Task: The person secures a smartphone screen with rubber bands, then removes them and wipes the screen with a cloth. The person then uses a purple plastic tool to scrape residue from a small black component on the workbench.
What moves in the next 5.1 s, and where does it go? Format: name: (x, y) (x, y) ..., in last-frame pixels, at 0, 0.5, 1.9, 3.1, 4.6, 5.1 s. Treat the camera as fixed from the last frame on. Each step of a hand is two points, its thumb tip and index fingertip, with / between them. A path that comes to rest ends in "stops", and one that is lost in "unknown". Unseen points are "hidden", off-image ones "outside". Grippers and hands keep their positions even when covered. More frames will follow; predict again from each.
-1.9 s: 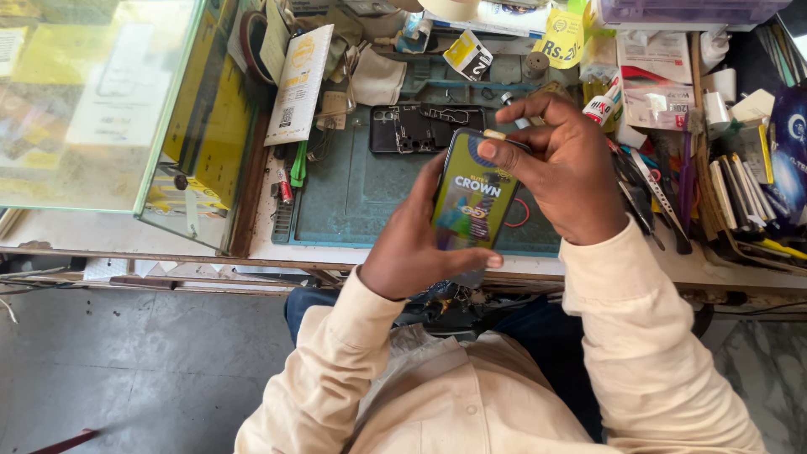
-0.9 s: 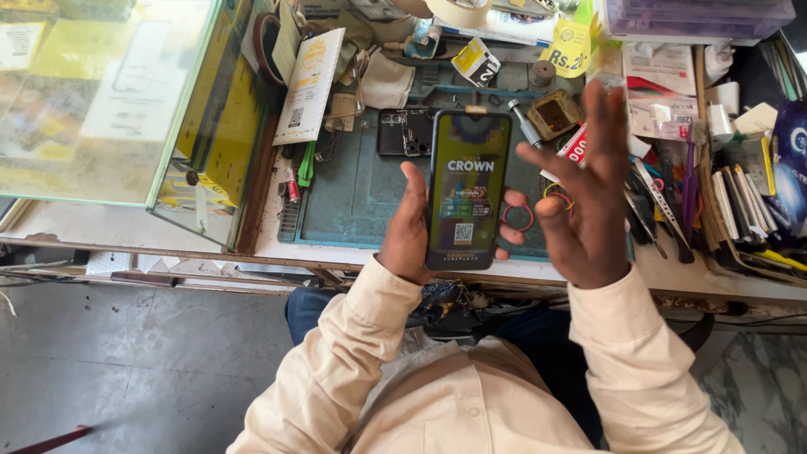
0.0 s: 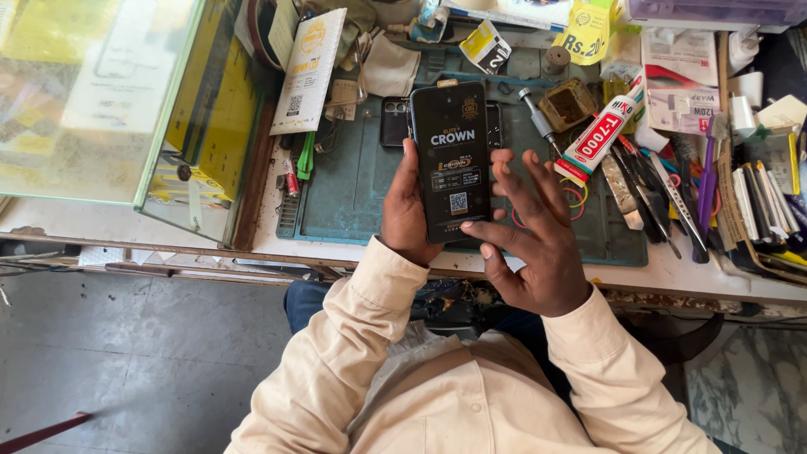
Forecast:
blue smartphone with CROWN screen film: (453, 161) (452, 166) (457, 168) (463, 174) (451, 166) (453, 170)
right hand: (487, 240)/(467, 227) (498, 225)/(480, 213) (496, 225)/(480, 216) (450, 232)/(454, 177) (490, 248)/(474, 248) (501, 220)/(499, 192)

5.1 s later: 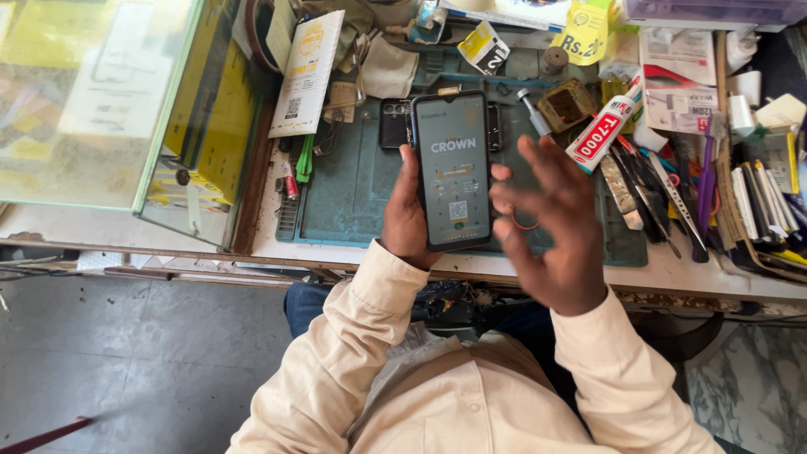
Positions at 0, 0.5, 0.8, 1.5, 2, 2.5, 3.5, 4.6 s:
blue smartphone with CROWN screen film: (453, 170) (463, 179) (469, 180) (477, 186) (464, 177) (445, 206) (481, 254) (478, 268)
red rubber band: (523, 217) (523, 217) (523, 217) (523, 217) (523, 217) (517, 217) (514, 194) (546, 233)
left hand: (399, 147)/(482, 142) (410, 151)/(496, 166) (417, 155)/(495, 168) (446, 166)/(480, 163) (400, 148)/(489, 140) (388, 170)/(480, 163) (484, 247)/(505, 220) (485, 311)/(519, 232)
right hand: (501, 220)/(499, 193) (511, 208)/(507, 176) (506, 204)/(522, 172) (503, 218)/(508, 181) (514, 199)/(524, 142) (523, 230)/(529, 220) (541, 211)/(519, 186) outside/(610, 160)

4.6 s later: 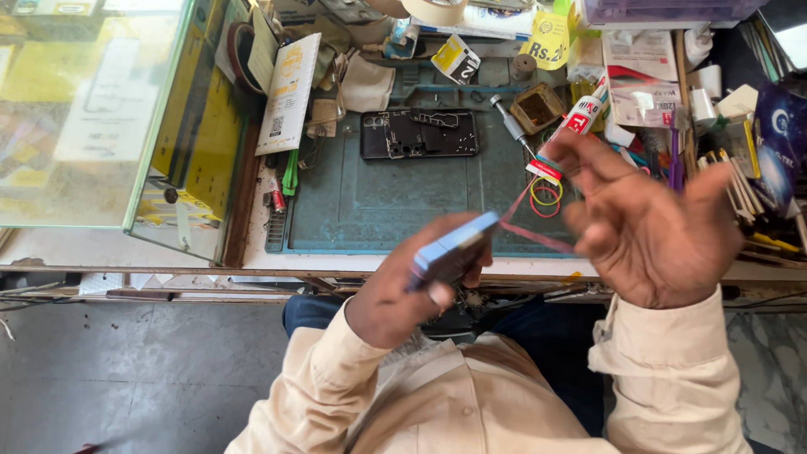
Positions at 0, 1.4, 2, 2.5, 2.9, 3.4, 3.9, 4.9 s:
blue smartphone with CROWN screen film: (451, 259) (456, 258) (481, 267) (449, 274) (448, 277) (429, 258) (440, 256) (459, 284)
red rubber band: (511, 221) (508, 220) (483, 261) (464, 234) (456, 226) (415, 202) (407, 197) (466, 220)
small piece of white tape: hidden hidden hidden hidden hidden hidden (419, 224) (453, 243)
left hand: (457, 295)/(489, 224) (454, 287)/(487, 218) (479, 301)/(481, 215) (450, 266)/(486, 238) (435, 248)/(488, 245) (396, 231)/(436, 213) (463, 279)/(419, 183) (466, 298)/(491, 247)
right hand: (756, 159)/(571, 153) (706, 174)/(590, 173) (471, 334)/(472, 310) (504, 238)/(524, 221) (501, 234)/(521, 231) (477, 298)/(495, 248) (444, 305)/(460, 264) (470, 278)/(465, 258)

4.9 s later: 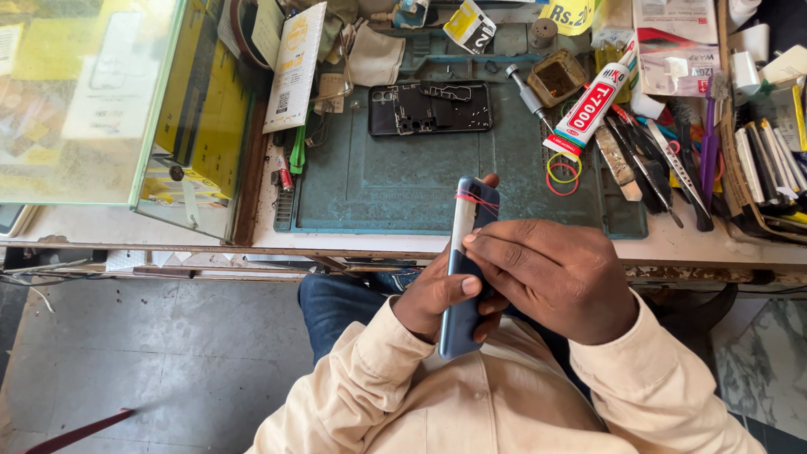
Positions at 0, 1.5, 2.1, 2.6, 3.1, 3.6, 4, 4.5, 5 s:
blue smartphone with CROWN screen film: (468, 267) (499, 284) (480, 255) (468, 253) (472, 252) (444, 234) (430, 228) (429, 218) (461, 169)
red rubber band: (477, 201) (514, 220) (481, 220) (465, 214) (473, 215) (436, 188) (420, 177) (415, 162) (432, 121)
small piece of white tape: (463, 224) (533, 232) (519, 237) (503, 247) (524, 238) (509, 292) (528, 221) (530, 213) (530, 213)
left hand: (474, 282)/(503, 229) (520, 314)/(509, 193) (504, 290)/(449, 167) (513, 282)/(432, 171) (502, 283)/(433, 170) (481, 258)/(400, 152) (465, 247)/(388, 147) (464, 235)/(391, 137) (473, 177)/(384, 107)
right hand: (479, 262)/(473, 241) (532, 236)/(560, 223) (526, 251)/(510, 244) (504, 260)/(518, 252) (510, 248)/(519, 232) (512, 299)/(524, 290) (531, 221)/(528, 206) (536, 192)/(550, 172) (504, 225)/(510, 188)

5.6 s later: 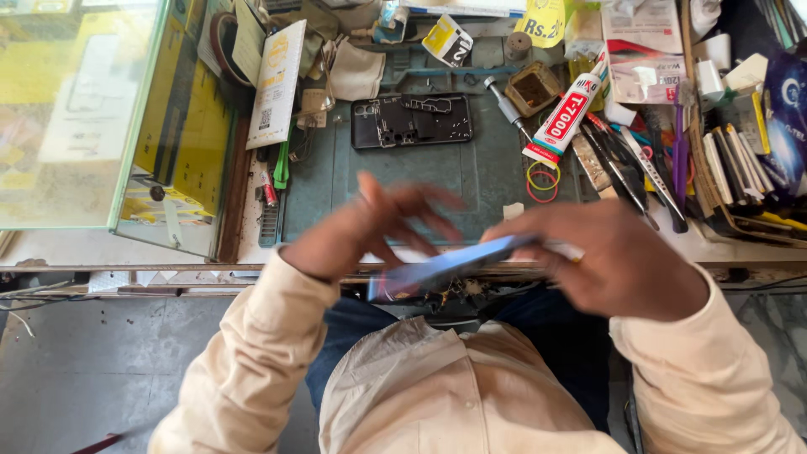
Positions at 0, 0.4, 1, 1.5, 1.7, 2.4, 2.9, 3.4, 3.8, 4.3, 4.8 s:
blue smartphone with CROWN screen film: (456, 266) (436, 314) (428, 223) (434, 278) (437, 276) (434, 274) (486, 295) (456, 262) (441, 276) (484, 289) (482, 269)
red rubber band: (385, 289) (405, 376) (441, 281) (429, 343) (425, 330) (422, 331) (423, 333) (423, 335) (424, 337) hidden hidden
yellow rubber band: (542, 175) (542, 175) (547, 150) (483, 181) (468, 190) (530, 233) (489, 292) (453, 276) (503, 250) (508, 258) (469, 274)
left hand: (357, 184)/(451, 205) (482, 313)/(503, 275) (432, 176)/(470, 156) (432, 252)/(478, 210) (462, 266)/(468, 215) (458, 268)/(481, 235) (476, 327)/(493, 245) (466, 287)/(470, 245) (471, 291)/(498, 250) (479, 314)/(481, 237) (482, 310)/(461, 246)
right hand: (524, 258)/(496, 235) (484, 265)/(482, 241) (539, 170)/(546, 160) (505, 188)/(484, 179) (491, 205)/(462, 190) (697, 218)/(658, 242) (633, 292)/(499, 185) (498, 331)/(502, 307) (661, 233)/(625, 258) (686, 226)/(504, 185) (471, 362)/(459, 317)

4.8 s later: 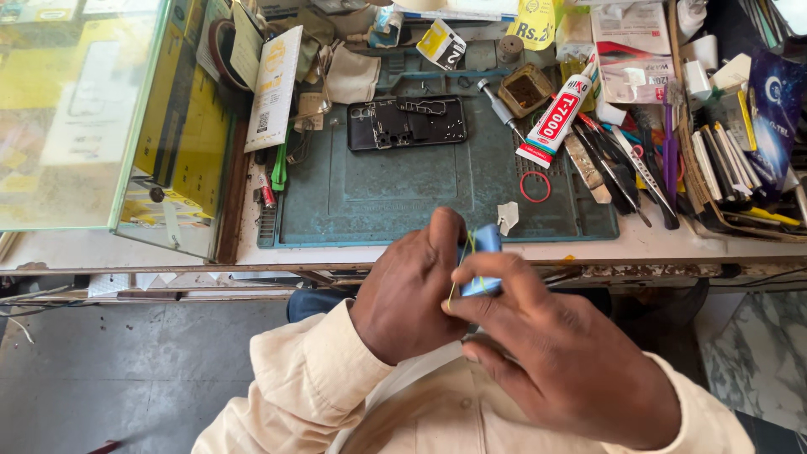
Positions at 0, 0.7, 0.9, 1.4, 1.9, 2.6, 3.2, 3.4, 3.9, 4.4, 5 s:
blue smartphone with CROWN screen film: (479, 265) (428, 271) (431, 266) (457, 283) (455, 285) (440, 257) (483, 278) (480, 267) (449, 280) (469, 268) (494, 270)
red rubber band: hidden (419, 329) (426, 323) (439, 339) (431, 336) hidden hidden hidden (435, 332) hidden hidden
red rubber band: (535, 185) (535, 185) (535, 185) (510, 222) (528, 206) (503, 234) (498, 283) (475, 273) (462, 251) (520, 230) (494, 258)
left hand: (480, 305)/(459, 242) (441, 264)/(442, 223) (445, 252)/(448, 216) (478, 276)/(503, 238) (480, 279)/(491, 242) (466, 273)/(462, 228) (474, 308)/(481, 229) (488, 296)/(475, 234) (466, 288)/(479, 242) (480, 302)/(498, 240) (492, 315)/(476, 251)
right hand: (470, 354)/(457, 310) (564, 238)/(559, 232) (564, 202)/(565, 188) (520, 226)/(520, 221) (575, 201)/(560, 190) (722, 199)/(635, 206) (487, 361)/(467, 256) (474, 362)/(468, 333) (576, 252)/(578, 265) (721, 188)/(546, 175) (473, 359)/(460, 324)

